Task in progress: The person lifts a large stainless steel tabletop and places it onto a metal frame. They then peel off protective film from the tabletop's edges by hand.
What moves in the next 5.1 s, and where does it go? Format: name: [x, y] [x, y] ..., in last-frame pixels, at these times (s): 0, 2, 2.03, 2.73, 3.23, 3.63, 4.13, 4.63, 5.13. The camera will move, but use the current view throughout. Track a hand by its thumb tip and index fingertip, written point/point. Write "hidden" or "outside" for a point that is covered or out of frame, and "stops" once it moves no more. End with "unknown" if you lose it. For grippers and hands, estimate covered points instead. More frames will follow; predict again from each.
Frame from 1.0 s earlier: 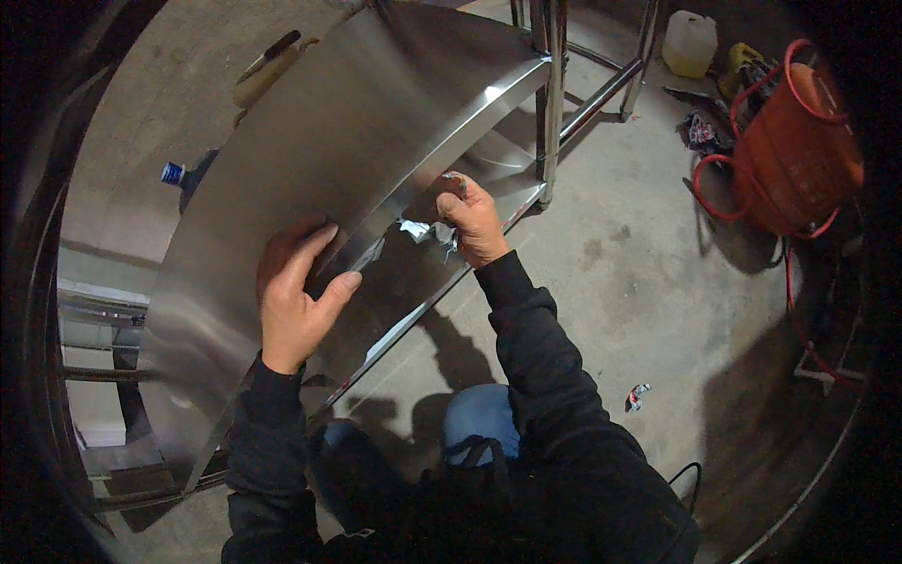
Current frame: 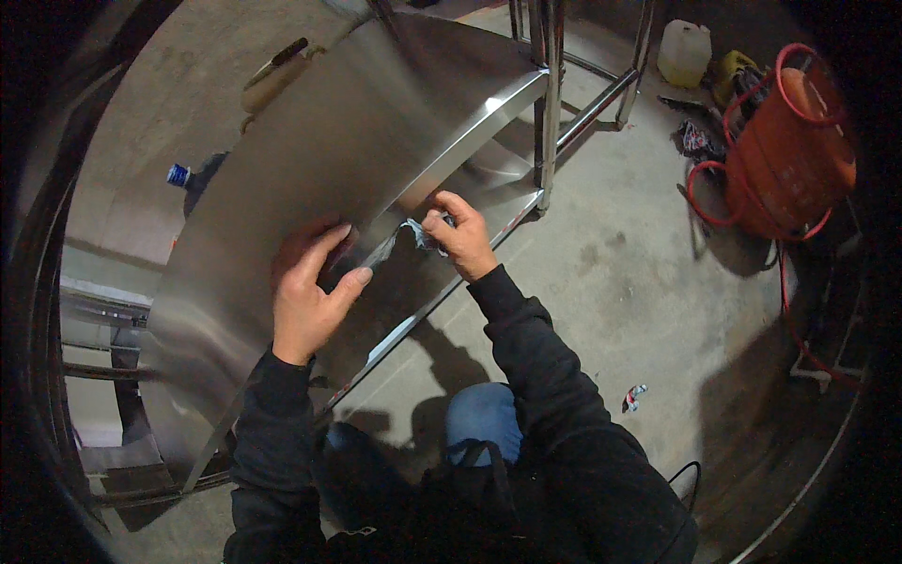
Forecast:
crumpled blue-grey protective film: [423, 234] [394, 249] [397, 247] [399, 269] [390, 274] [386, 278] [361, 305] [347, 315] [339, 328]
left hand: [363, 276]/[342, 239] [334, 301]/[329, 281] [340, 316]/[337, 298] [348, 294]/[348, 289] [346, 294]/[338, 290] [346, 291]/[341, 286] [341, 308]/[339, 300] [323, 326]/[324, 321] [321, 345]/[324, 339]
right hand: [427, 217]/[428, 203] [398, 231]/[390, 227] [395, 231]/[388, 228] [397, 236]/[392, 230] [388, 245]/[383, 234] [377, 265]/[373, 247] [346, 295]/[346, 291] [336, 310]/[334, 303] [337, 315]/[335, 306]

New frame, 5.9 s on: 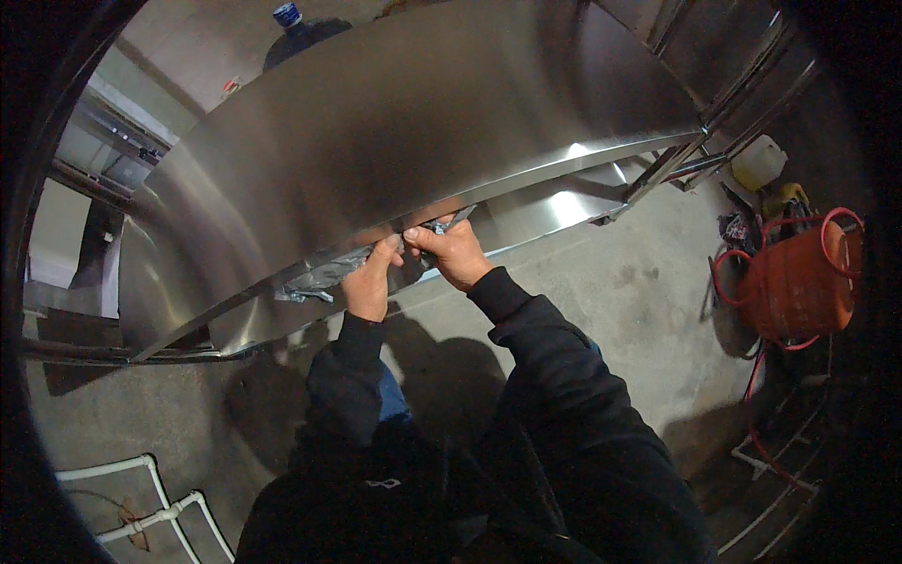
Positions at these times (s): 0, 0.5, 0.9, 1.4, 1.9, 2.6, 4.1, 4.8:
crumpled blue-grey protective film: [430, 228] [432, 223] [424, 247] [422, 246] [322, 277] [395, 257] [371, 263] [332, 281]
left hand: [387, 240]/[389, 241] [380, 240]/[384, 236] [375, 241]/[384, 237] [376, 244]/[377, 237] [374, 245]/[367, 238] [349, 258]/[343, 252] [296, 280]/[290, 270] [291, 284]/[295, 277]
right hand: [409, 233]/[409, 233] [407, 230]/[406, 224] [410, 228]/[403, 225] [409, 228]/[408, 219] [398, 233]/[410, 235] [370, 251]/[371, 253] [347, 263]/[345, 261] [312, 286]/[313, 278]

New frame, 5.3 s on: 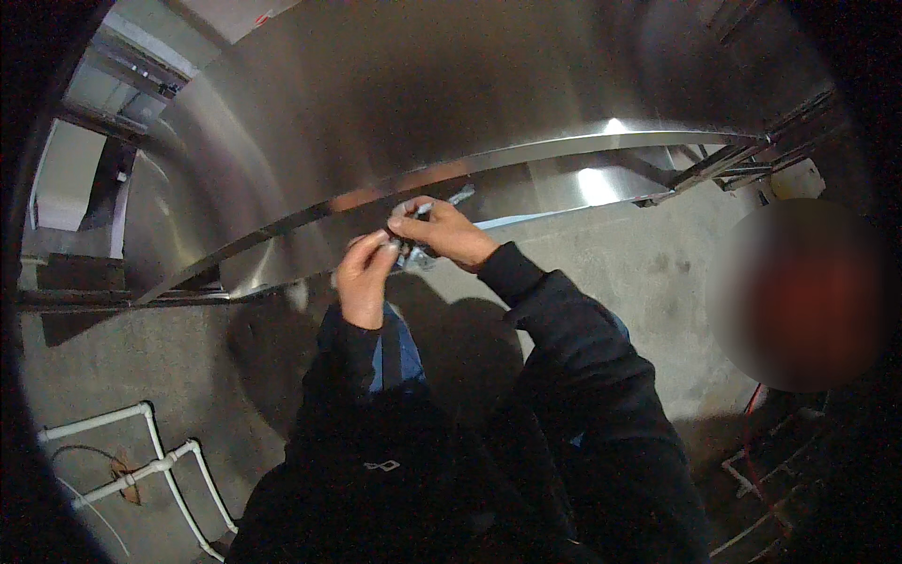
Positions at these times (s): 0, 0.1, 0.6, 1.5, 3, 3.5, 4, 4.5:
crumpled blue-grey protective film: [414, 250] [449, 249] [646, 245] [543, 220] stops
left hand: [394, 251]/[390, 234] [417, 245]/[412, 218] [498, 227]/[499, 212] [457, 239]/[454, 231] [462, 239]/[455, 232] [452, 226]/[449, 229] [457, 232]/[454, 232] [458, 228]/[456, 225]
right hand: [398, 224]/[401, 228] [430, 229]/[434, 230] [641, 251]/[646, 242] [496, 227]/[493, 221] [497, 229]/[496, 222] stops

